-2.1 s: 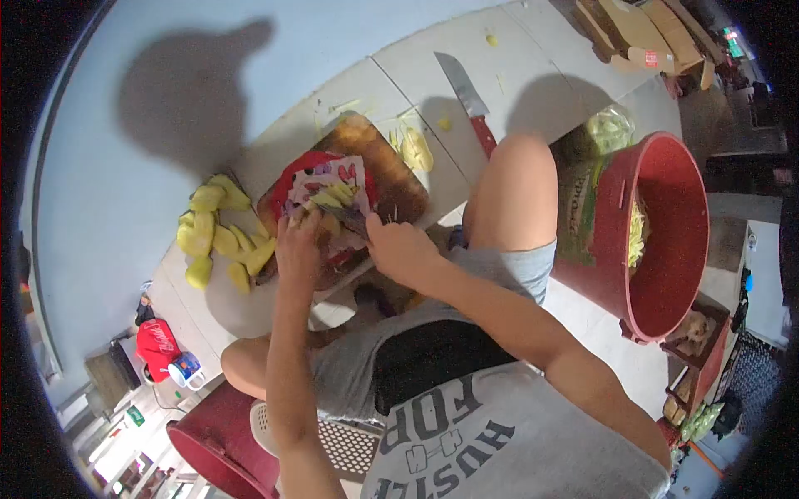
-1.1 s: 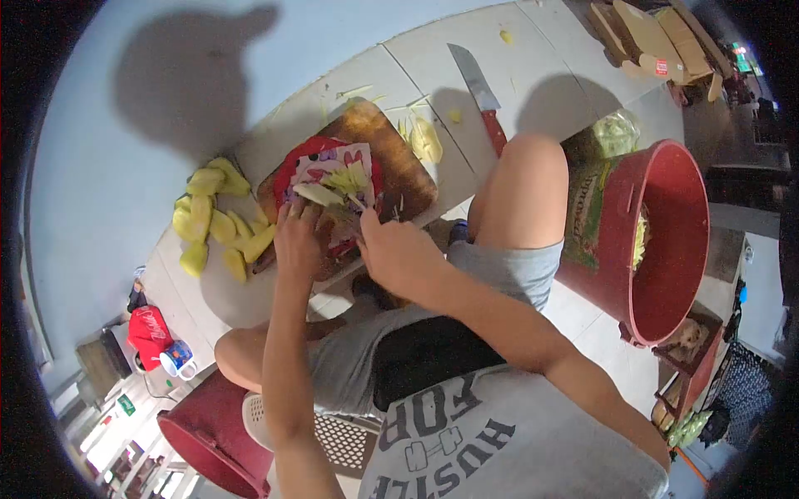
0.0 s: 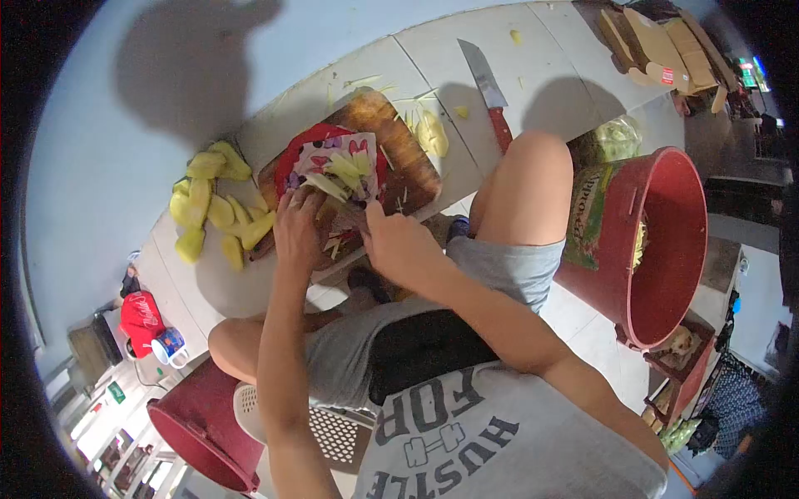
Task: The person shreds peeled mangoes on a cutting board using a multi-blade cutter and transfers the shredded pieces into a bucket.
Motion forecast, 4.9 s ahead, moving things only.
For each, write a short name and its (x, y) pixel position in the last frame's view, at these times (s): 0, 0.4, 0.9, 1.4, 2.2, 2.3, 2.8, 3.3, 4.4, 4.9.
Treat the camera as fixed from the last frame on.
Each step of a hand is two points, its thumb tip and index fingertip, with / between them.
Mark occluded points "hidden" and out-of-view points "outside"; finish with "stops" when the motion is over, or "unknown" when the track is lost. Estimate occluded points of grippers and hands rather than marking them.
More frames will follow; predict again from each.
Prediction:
multi-blade cutter with brown handle: (346, 208) (345, 209) (337, 211) (338, 208) (330, 222) (330, 221) (332, 209) (328, 214) stops
left hand: (319, 220)/(319, 190) (318, 213)/(317, 188) (320, 215)/(319, 194) (321, 224)/(319, 201) (318, 224)/(315, 200) (318, 222)/(317, 198) (312, 219)/(315, 195) (317, 224)/(320, 207) (314, 221)/(314, 206) (309, 223)/(311, 203)
right hand: (371, 235)/(381, 224) (363, 227)/(375, 211) (366, 233)/(374, 219) (364, 230)/(372, 218) (369, 250)/(372, 231) (368, 251)/(371, 235) (361, 229)/(365, 219) (364, 240)/(366, 227) (351, 241)/(359, 223) (356, 229)/(360, 218)

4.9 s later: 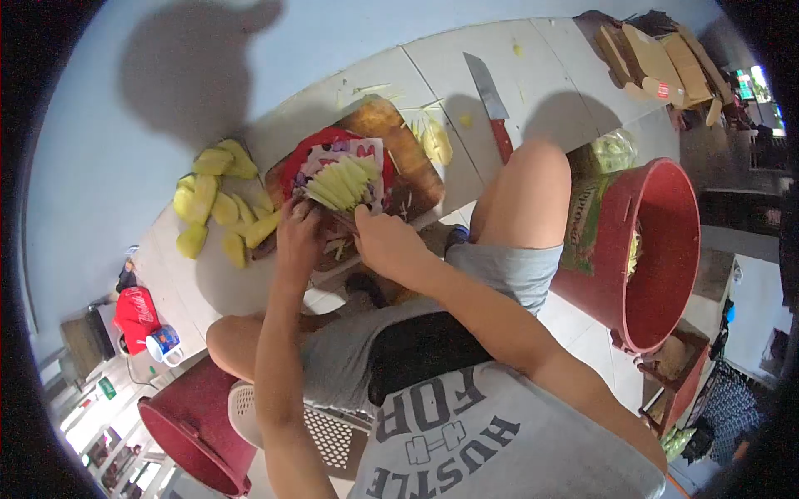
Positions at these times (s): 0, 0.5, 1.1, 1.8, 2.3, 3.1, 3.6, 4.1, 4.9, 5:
multi-blade cutter with brown handle: (336, 215) (333, 222) (323, 221) (346, 219) (328, 224) (311, 199) (316, 220) (324, 220) (310, 218) (325, 222)
right hand: (363, 230)/(367, 219) (355, 243)/(365, 231) (348, 236)/(355, 224) (362, 239)/(377, 225) (349, 243)/(360, 230) (335, 230)/(353, 215) (336, 234)/(350, 221) (344, 237)/(355, 221) (335, 239)/(345, 222) (348, 238)/(359, 223)

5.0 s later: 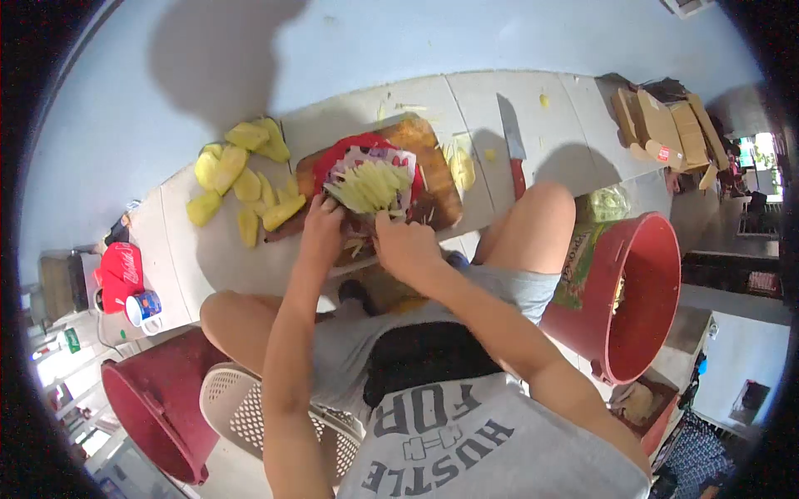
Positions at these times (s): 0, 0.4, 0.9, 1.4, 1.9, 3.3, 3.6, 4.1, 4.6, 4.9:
multi-blade cutter with brown handle: (356, 217) (355, 212) (358, 215) (361, 224) (356, 221) (371, 229) (411, 205) (426, 214) (427, 233) (429, 229)
left hand: (344, 221)/(347, 208) (341, 223)/(346, 210) (338, 221)/(342, 208) (338, 230)/(341, 218) (336, 226)/(340, 214) (337, 222)/(339, 213) (327, 216)/(318, 209) (340, 225)/(334, 208) (379, 256)/(410, 233) (383, 260)/(420, 238)
right hand: (375, 236)/(387, 225) (371, 234)/(384, 220) (378, 239)/(390, 227) (380, 253)/(392, 242) (381, 247)/(390, 237) (389, 257)/(403, 245) (431, 251)/(444, 237) (443, 263)/(451, 240) (436, 269)/(432, 247) (442, 267)/(435, 246)

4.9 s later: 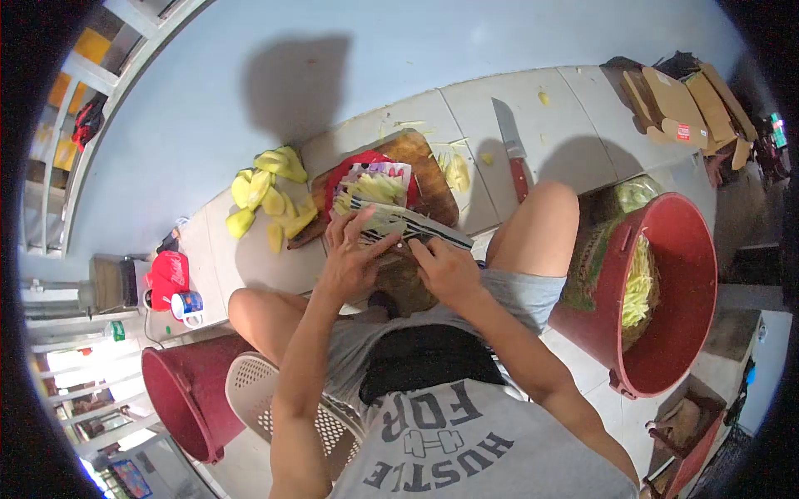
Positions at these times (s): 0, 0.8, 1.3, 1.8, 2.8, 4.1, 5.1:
multi-blade cutter with brown handle: (407, 227) (421, 222) (386, 139) (378, 145) (462, 85) (719, 247) (387, 213)
red-edged cartoon print cloth pad: (372, 191) (372, 191) (368, 200) (371, 197) (417, 162) (618, 186) (376, 198)
pile of shredded mango strips: (373, 192) (373, 192) (365, 200) (365, 196) (422, 163) (647, 284) hidden
left hand: (371, 256)/(397, 235) (342, 215)/(350, 189) (339, 229)/(331, 230) (338, 211)/(339, 214) (359, 185)/(374, 163) (606, 153)/(618, 146) (271, 226)/(271, 224)
right hand: (422, 262)/(414, 242) (441, 273)/(441, 246) (400, 178)/(405, 156) (390, 176)/(394, 158) (463, 152)/(481, 115) (696, 264)/(707, 263) (389, 238)/(402, 217)

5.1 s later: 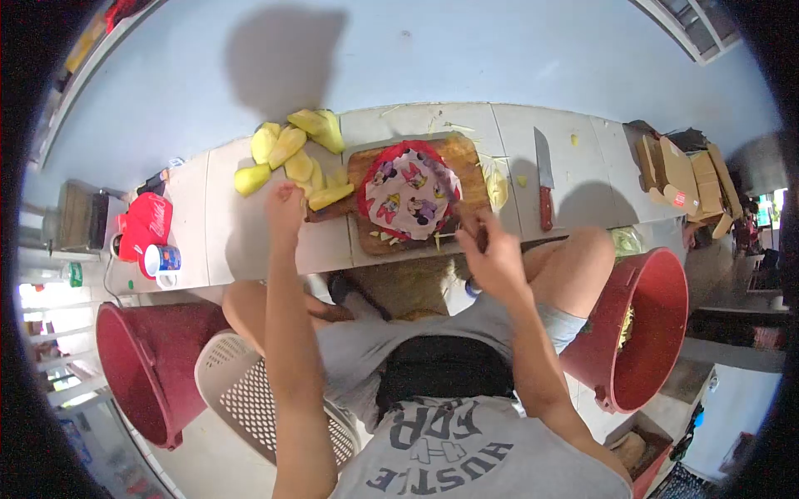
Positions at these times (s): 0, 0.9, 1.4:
multi-blade cutter with brown handle: (462, 210) (425, 206) (440, 228)
peeled mango slice: (287, 146) (391, 179) (416, 199)
left hand: (298, 191)/(297, 189) (388, 201)/(384, 170) (402, 210)/(400, 192)
right hand: (461, 235)/(473, 218) (442, 237)/(450, 226) (444, 247)/(451, 235)

